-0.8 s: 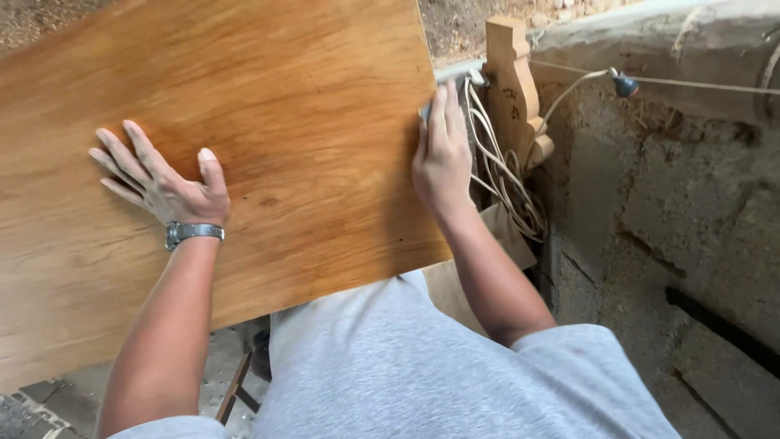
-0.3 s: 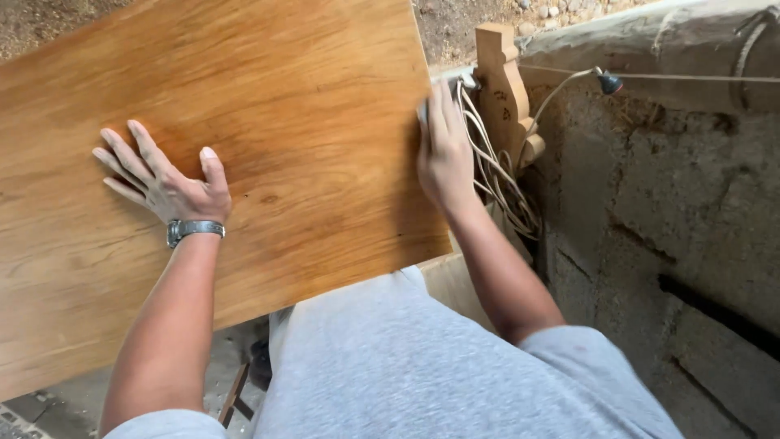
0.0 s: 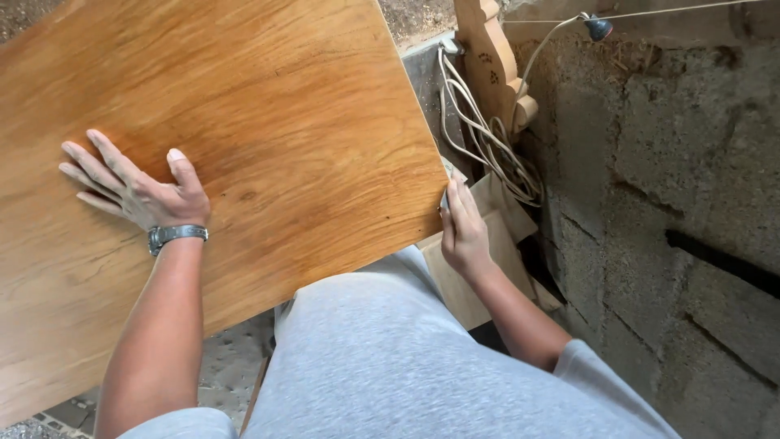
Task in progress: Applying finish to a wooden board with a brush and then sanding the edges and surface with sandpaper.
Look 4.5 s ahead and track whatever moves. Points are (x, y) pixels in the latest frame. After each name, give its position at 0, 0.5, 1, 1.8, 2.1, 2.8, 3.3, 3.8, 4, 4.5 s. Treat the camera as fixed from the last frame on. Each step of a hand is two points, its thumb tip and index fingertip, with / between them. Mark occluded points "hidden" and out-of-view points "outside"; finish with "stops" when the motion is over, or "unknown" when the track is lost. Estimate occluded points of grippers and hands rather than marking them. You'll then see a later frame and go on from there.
folded dark gray sandpaper: (446, 195) hidden hidden (450, 204) (392, 65) hidden hidden hidden hidden hidden

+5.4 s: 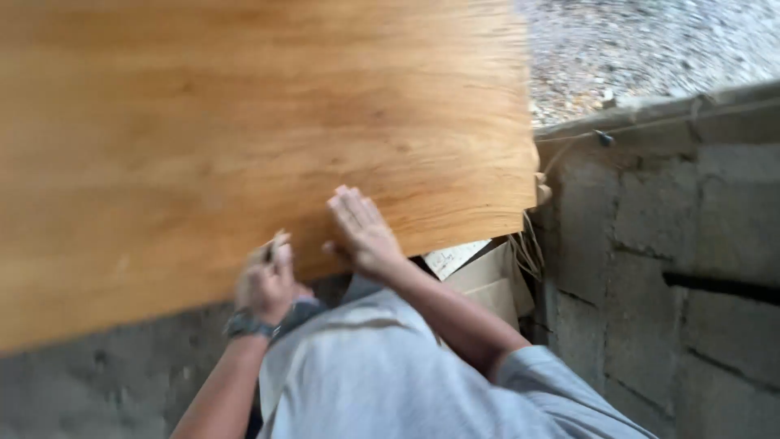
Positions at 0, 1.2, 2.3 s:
folded dark gray sandpaper: (273, 249) (276, 175) (279, 169)
left hand: (291, 244)/(290, 248) (296, 168)/(257, 152) (294, 171)/(262, 152)
right hand: (329, 242)/(331, 201) (548, 93)/(552, 81) (455, 126)/(480, 102)

